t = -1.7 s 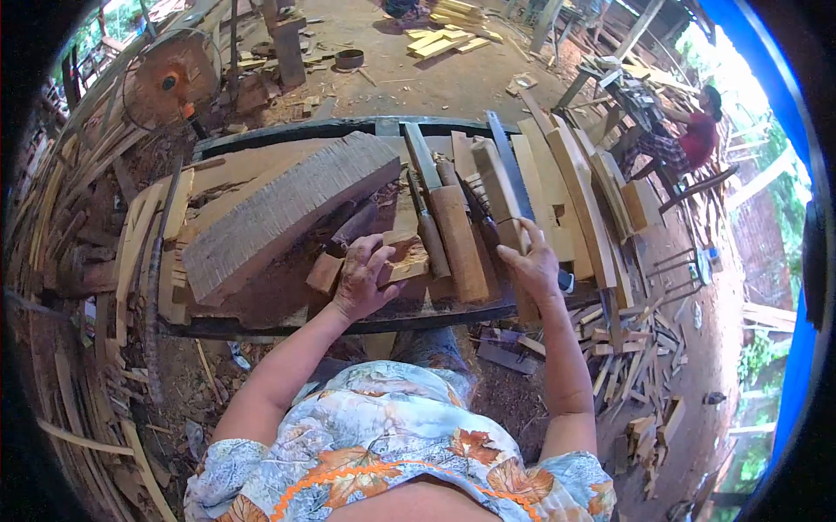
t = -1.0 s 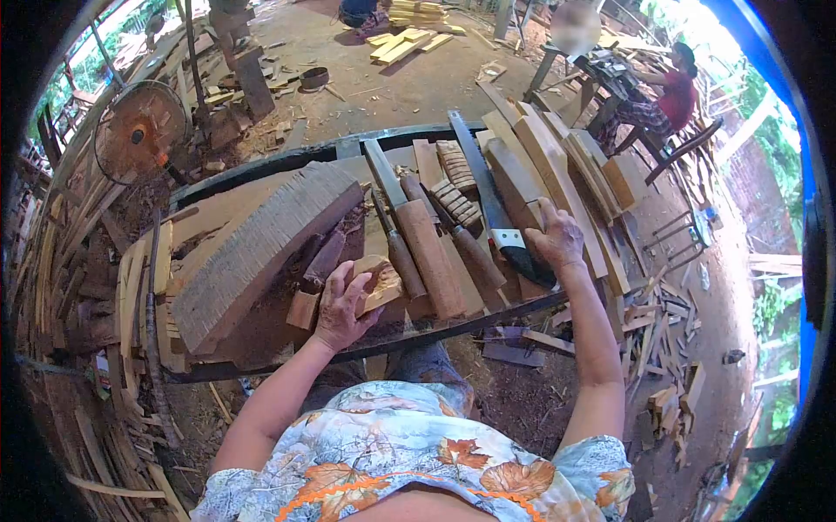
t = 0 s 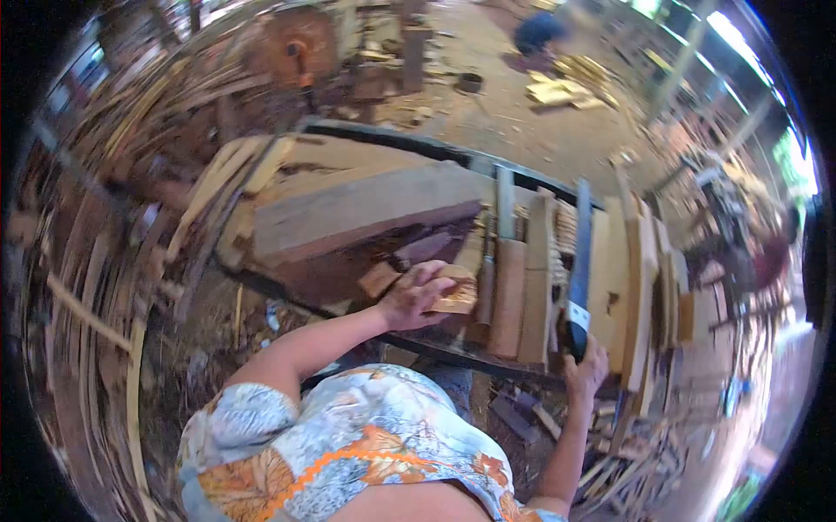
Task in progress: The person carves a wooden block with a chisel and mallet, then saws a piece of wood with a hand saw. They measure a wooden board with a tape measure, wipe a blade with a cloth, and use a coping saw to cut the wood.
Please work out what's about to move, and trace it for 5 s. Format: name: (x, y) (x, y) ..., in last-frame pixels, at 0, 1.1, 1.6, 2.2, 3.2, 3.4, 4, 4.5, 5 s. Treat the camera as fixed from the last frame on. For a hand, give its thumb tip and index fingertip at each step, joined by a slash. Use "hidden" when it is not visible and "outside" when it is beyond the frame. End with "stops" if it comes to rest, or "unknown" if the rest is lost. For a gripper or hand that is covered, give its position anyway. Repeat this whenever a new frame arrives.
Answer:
hand saw with black handle: (580, 277) (489, 255) (593, 285) (608, 323) (600, 306) (595, 311) (575, 282) (576, 277) (576, 228)
small ridged wooden piece: (558, 268) (558, 268) (558, 268) (560, 277) (565, 269) (575, 269) (455, 191) (389, 184) (404, 191)
left hand: (443, 313)/(452, 281) (503, 336)/(518, 297) (549, 367)/(570, 325) (559, 281)/(562, 243) (561, 279)/(572, 260) (559, 270)/(568, 259) (445, 189)/(444, 188) (384, 198)/(374, 178) (397, 207)/(392, 180)
right hand: (569, 356)/(590, 337) (478, 358)/(498, 348) (542, 365)/(552, 357) (558, 374)/(563, 374) (552, 367)/(558, 372) (549, 366)/(555, 373) (530, 366)/(540, 357) (542, 343)/(546, 344) (530, 343)/(541, 339)

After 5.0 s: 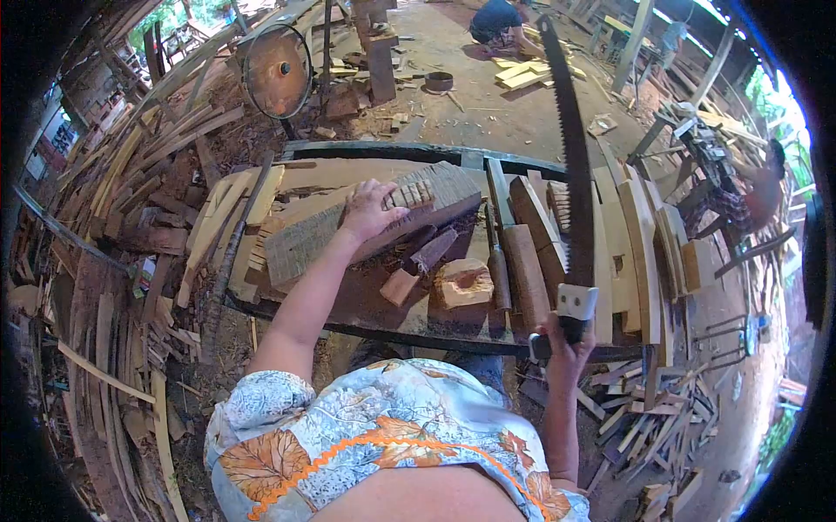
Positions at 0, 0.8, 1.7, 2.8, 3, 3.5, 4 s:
hand saw with black handle: (576, 202) (510, 226) (645, 255) (481, 217) (478, 216) (478, 220) (483, 236)
small ridged wooden piece: (406, 197) (415, 190) (415, 190) (449, 178) stops
hollowed carved wooden block: (464, 283) (464, 283) (591, 273) (581, 264) stops
left hand: (402, 213)/(393, 189) (467, 282)/(465, 247) (583, 275)/(607, 247) (445, 173)/(433, 168) stops
right hand: (555, 315)/(564, 309) (510, 307)/(516, 298) (610, 357)/(618, 350) (485, 301)/(498, 282) (483, 299)/(497, 281) (483, 307)/(498, 289) (489, 326)/(507, 304)

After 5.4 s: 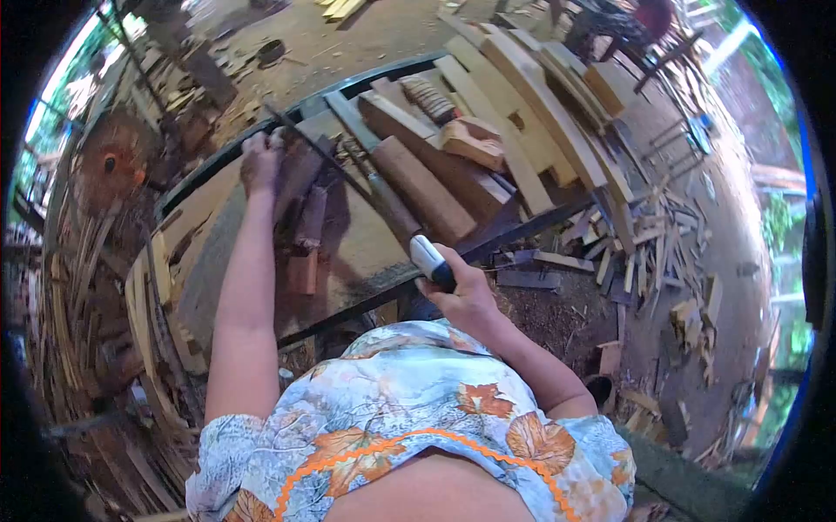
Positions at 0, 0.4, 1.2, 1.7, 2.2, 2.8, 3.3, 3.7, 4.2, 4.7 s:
hand saw with black handle: (363, 196) (386, 216) (510, 101) (509, 145) stops
small ridged wooden piece: (274, 141) (278, 140) (287, 139) stops
thick curved pale plank: (549, 107) (549, 107) (549, 107) (538, 98) (501, 102) (503, 119) stops
long curved yellowish plank: hidden (595, 130) (595, 130) (595, 130) (595, 130) (595, 130) (574, 99) (583, 101) (582, 98) (566, 103)
right hand: (422, 285)/(426, 248) (449, 303)/(454, 268) (523, 166)/(548, 144) (568, 163)/(599, 143) (538, 164)/(561, 153) (603, 154)/(623, 148) (602, 145)/(612, 150) (614, 127)/(617, 141) (617, 123)/(622, 137) (591, 155)/(604, 144)

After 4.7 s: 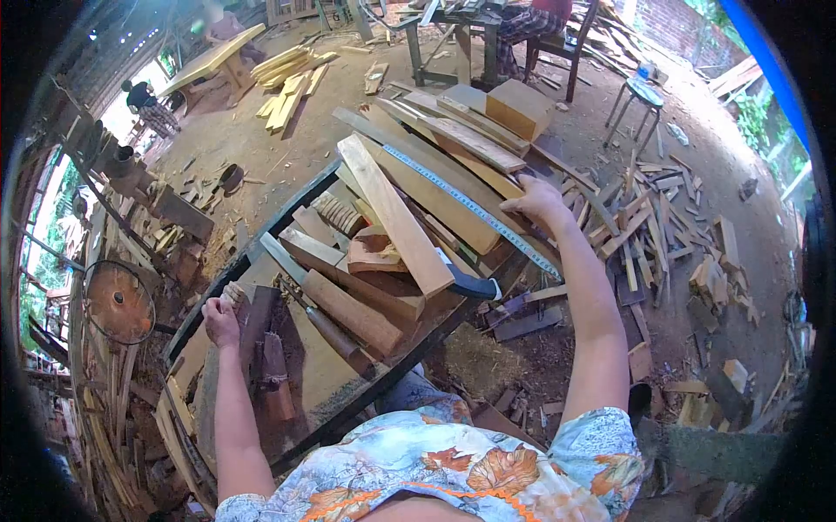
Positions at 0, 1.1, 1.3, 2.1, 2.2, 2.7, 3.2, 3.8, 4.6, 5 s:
reddish wooden club mallet: (351, 312) (351, 312) (351, 312) (351, 312) (351, 312) (351, 312) (351, 312) (348, 310) (313, 337) (324, 364)
long curved yellowish plank: (464, 159) (445, 199) stops
thin pale wooden slat: (468, 141) (435, 162) stops
wide board with carved arch: hidden (467, 151) (466, 151) (497, 117) (487, 124) (478, 137) stops
left hand: (222, 295)/(219, 304) (222, 296)/(220, 303) (222, 296)/(220, 303) (222, 297)/(220, 304) (222, 296)/(220, 303) (220, 299)/(220, 304) (222, 297)/(219, 304) (218, 303)/(218, 306) (214, 312)/(213, 313) (219, 307)/(226, 306)
right hand: (504, 205)/(520, 182) (503, 177)/(497, 158) (502, 183)/(491, 159) (534, 122)/(535, 119) (525, 124)/(526, 123) (419, 161)/(417, 137) outside (366, 367)/(347, 323) (316, 393)/(307, 357) (333, 388)/(331, 358)

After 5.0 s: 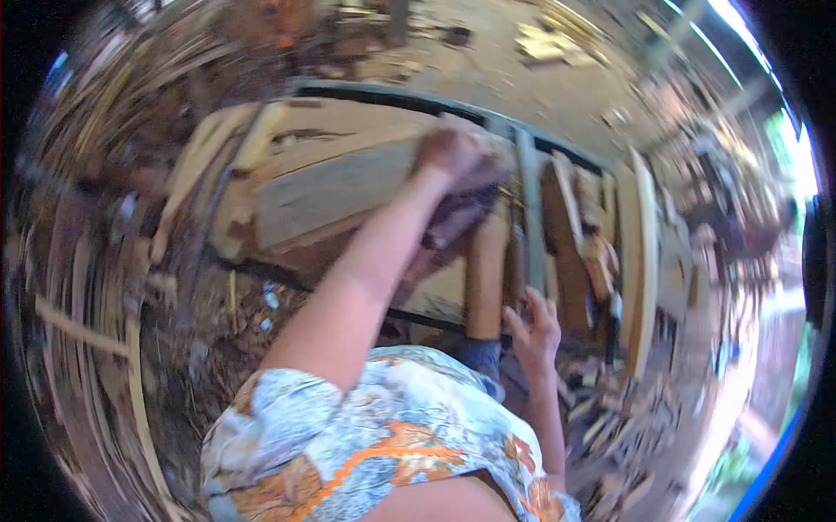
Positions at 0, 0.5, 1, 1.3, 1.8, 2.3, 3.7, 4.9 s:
wooden bar with a cross cut: (564, 235) (564, 242) (563, 240) (576, 244) (635, 247) (611, 244) stops
small ridged wooden piece: (483, 154) (488, 145) (486, 144) (486, 143) (486, 144) (474, 140) (467, 130) (479, 152)
left hand: (482, 140)/(477, 144) (483, 136)/(469, 134) (482, 136)/(468, 133) (482, 136)/(468, 134) (481, 135)/(469, 132) (475, 129)/(461, 124) (457, 139)/(455, 116) (471, 168)/(470, 140)
right hand: (509, 316)/(530, 295) (574, 320)/(604, 305) (568, 297)/(592, 295) (595, 290)/(596, 292) (644, 292)/(640, 295) (586, 314)/(620, 299) (463, 444)/(461, 445) (518, 416)/(523, 414)

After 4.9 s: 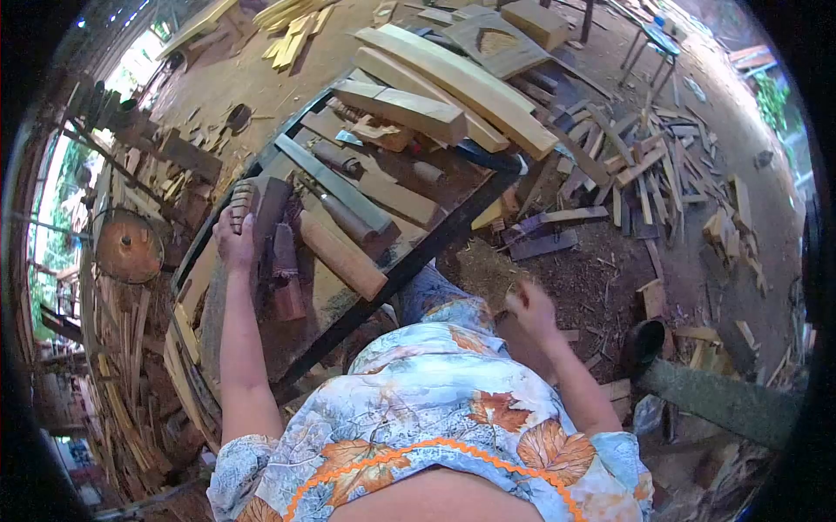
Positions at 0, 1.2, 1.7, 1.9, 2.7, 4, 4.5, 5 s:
wooden bar with a cross cut: (398, 108) (362, 135) (341, 155) stops
thick curved pale plank: (434, 97) (434, 97) (417, 90) (414, 90) (414, 81) (459, 48) (476, 58) (476, 58)
left hand: (249, 217)/(230, 208) (379, 166)/(379, 141) (370, 190)/(336, 161) (380, 211)/(350, 176) (362, 220)/(356, 177) (364, 217)/(357, 175) (361, 216)/(358, 179) (312, 235)/(301, 214)
right hand: (510, 298)/(520, 290) (527, 159)/(539, 131) (469, 141)/(481, 112) (466, 137)/(467, 107) (463, 121)/(460, 87) (497, 80)/(505, 65) (419, 185)/(437, 180) (391, 290)/(392, 279)

